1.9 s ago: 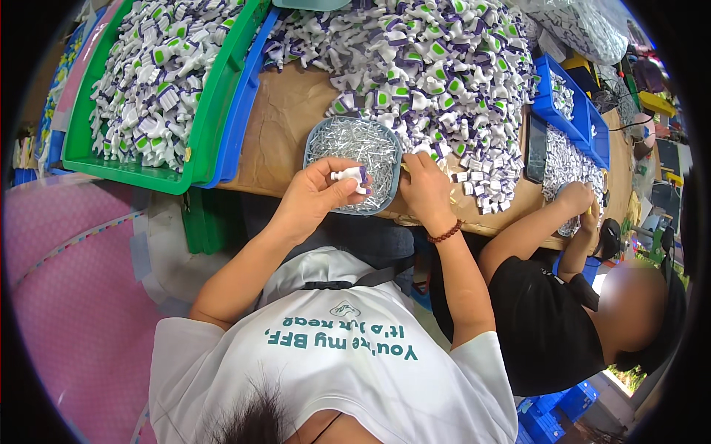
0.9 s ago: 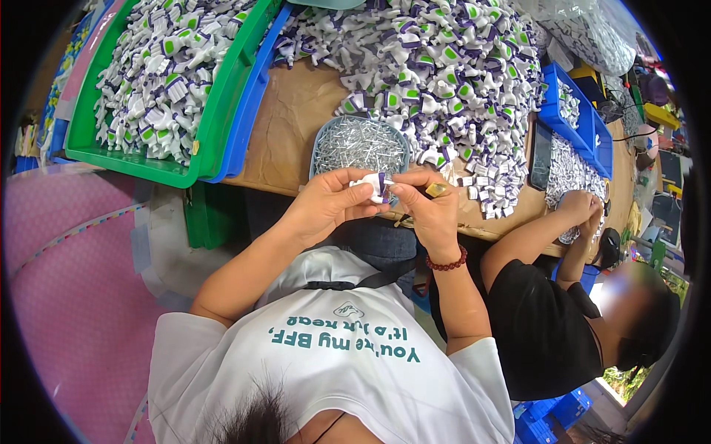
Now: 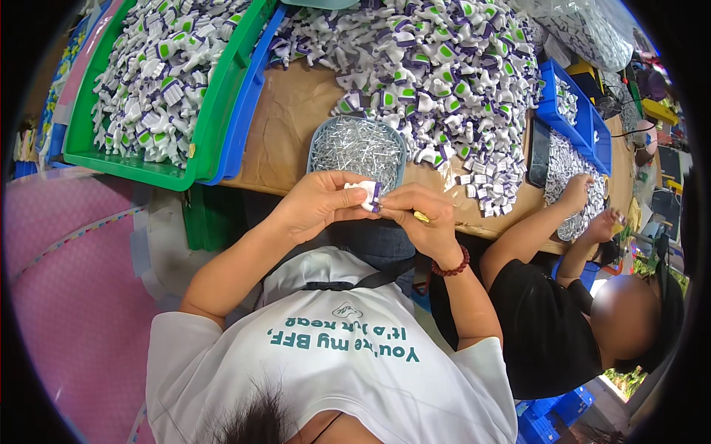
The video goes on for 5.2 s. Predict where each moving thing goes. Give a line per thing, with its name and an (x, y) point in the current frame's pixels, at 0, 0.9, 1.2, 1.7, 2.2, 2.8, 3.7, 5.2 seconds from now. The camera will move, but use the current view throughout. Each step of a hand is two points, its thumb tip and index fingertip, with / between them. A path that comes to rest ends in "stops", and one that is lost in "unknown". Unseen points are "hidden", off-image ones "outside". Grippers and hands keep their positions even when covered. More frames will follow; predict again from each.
white and purple toy body: (368, 194) (372, 187) (371, 187) (371, 188) (366, 195) (362, 197) (364, 211) hidden
small brass hand tool: (422, 216) (461, 177) (438, 186) (433, 188) (423, 194) (417, 193) (374, 221) (403, 192)
small white toy leg: hidden (425, 165) (395, 173) (391, 179) hidden hidden hidden hidden
left hand: (364, 191)/(373, 186) (368, 185)/(379, 180) (366, 184)/(377, 181) (365, 185)/(373, 180) (367, 204)/(369, 193) (368, 205)/(368, 195) (362, 196)/(372, 218) (334, 99)/(334, 82)
right hand: (387, 212)/(386, 203) (428, 171)/(432, 157) (400, 180)/(403, 169) (396, 187)/(399, 182) (386, 198)/(390, 193) (383, 197)/(387, 190) (368, 235)/(362, 188) (398, 199)/(393, 186)

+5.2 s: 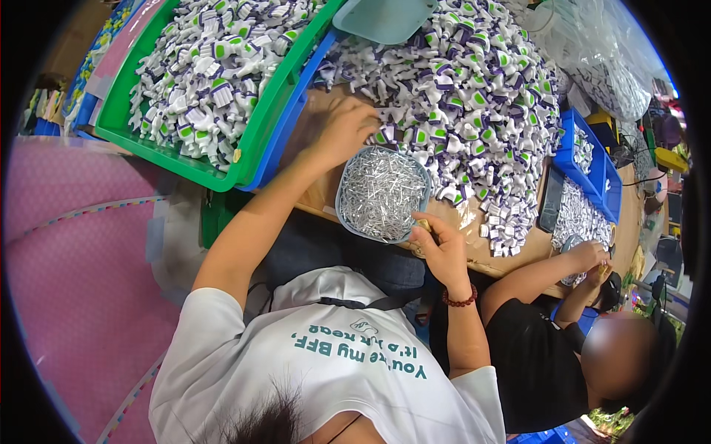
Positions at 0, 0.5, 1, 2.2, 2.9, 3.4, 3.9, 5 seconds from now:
white and purple toy body: hidden (365, 110) (365, 167) (386, 205) (382, 201) (385, 206) (394, 211) (398, 219)
small brass hand tool: (423, 225) (421, 215) (418, 200) (419, 227) (445, 211) (438, 193) (455, 208) (446, 226)
small white toy leg: hidden hidden hidden hidden hidden hidden (429, 200) (412, 218)
left hand: (371, 129)/(373, 112) (368, 117)/(366, 104) (354, 173)/(368, 165) (390, 215)/(397, 198) (382, 200)/(391, 191) (385, 207)/(391, 197) (391, 210)/(398, 203) (388, 212)/(399, 216)
right hand: (417, 231)/(414, 219) (420, 219)/(421, 209) (419, 202)/(422, 199) (403, 220)/(402, 212) (443, 210)/(445, 203) (439, 197)/(443, 190) (433, 204)/(433, 196) (418, 222)/(418, 221)

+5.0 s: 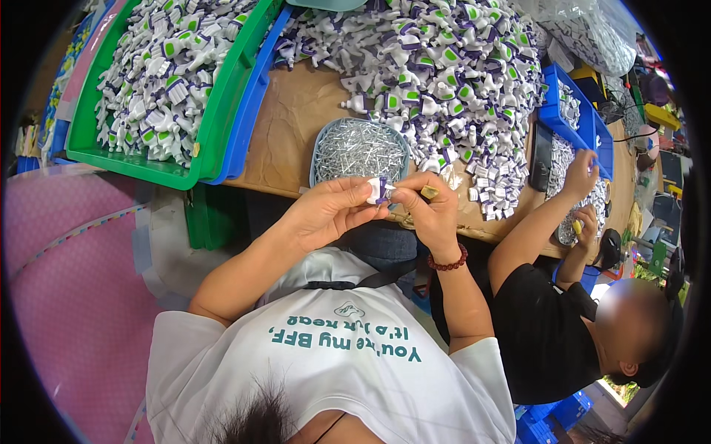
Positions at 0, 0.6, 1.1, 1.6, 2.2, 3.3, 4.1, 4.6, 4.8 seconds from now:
white and purple toy body: (375, 191) (377, 191) (371, 206) (371, 201) (370, 199) (373, 192) (371, 194) (369, 197) (365, 197)
small brass hand tool: (429, 193) (426, 195) (413, 228) (495, 173) hidden (440, 187) (424, 196) (416, 197) (397, 197)
small white toy leg: (391, 189) (392, 194) (390, 201) (388, 208) (387, 205) (391, 198) hidden hidden hidden
small white toy leg: hidden hidden hidden hidden (455, 178) (400, 176) (387, 191) hidden hidden
left hand: (365, 185)/(377, 188) (366, 188)/(376, 192) (367, 201)/(376, 197) (369, 200)/(376, 192) (368, 198)/(375, 190) (370, 189)/(377, 184) (367, 191)/(372, 184) (372, 206)/(370, 191) (366, 202)/(369, 193)
right hand: (398, 192)/(397, 191) (399, 198)/(397, 198) (389, 222)/(391, 219) (492, 172)/(495, 166) (461, 185)/(463, 177) (406, 177)/(410, 169) (393, 195)/(394, 191) (389, 196)/(391, 193) (386, 194)/(386, 182)

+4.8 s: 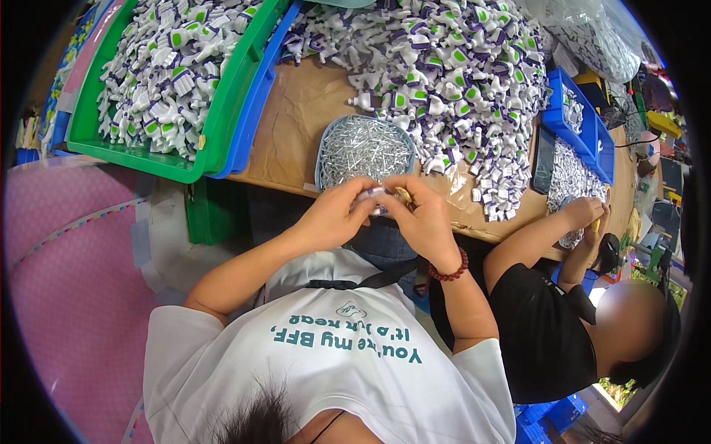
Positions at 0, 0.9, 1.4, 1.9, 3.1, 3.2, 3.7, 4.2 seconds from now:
white and purple toy body: hidden hidden hidden hidden (332, 113) (339, 147) (372, 178) (369, 179)
small brass hand tool: (403, 195) (377, 218) (370, 208) (407, 185) (389, 181) (397, 180) (420, 195) (413, 198)
left hand: (372, 200)/(374, 191) (368, 195)/(379, 217) (357, 187)/(369, 209) (285, 58)/(307, 53) (331, 109)/(333, 101) (336, 151)/(341, 138) (366, 180)/(371, 169) (373, 188)/(377, 173)
right hand: (392, 193)/(392, 180) (373, 228)/(369, 192) (371, 214)/(365, 185) (402, 193)/(393, 177) (392, 186)/(392, 179) (393, 185)/(394, 178) (392, 194)/(391, 188) (388, 192)/(389, 186)

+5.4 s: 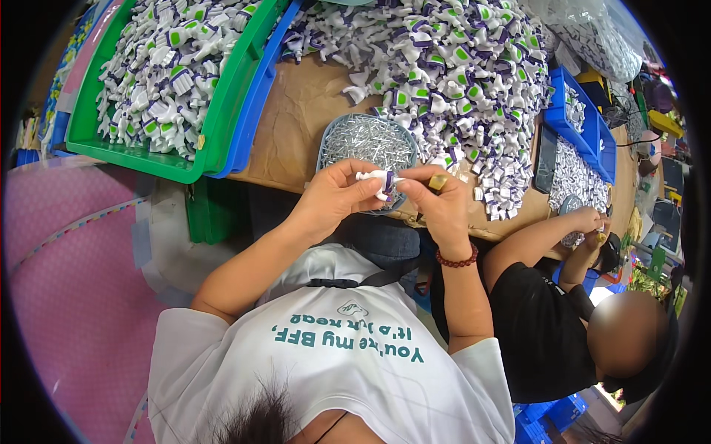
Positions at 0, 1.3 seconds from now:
white and purple toy body: (380, 182) (384, 197)
small brass hand tool: (437, 183) (486, 174)
small white toy leg: (399, 181) (401, 206)
left hand: (376, 181)/(381, 175) (382, 195)/(384, 190)
right hand: (404, 185)/(404, 178) (483, 173)/(491, 176)

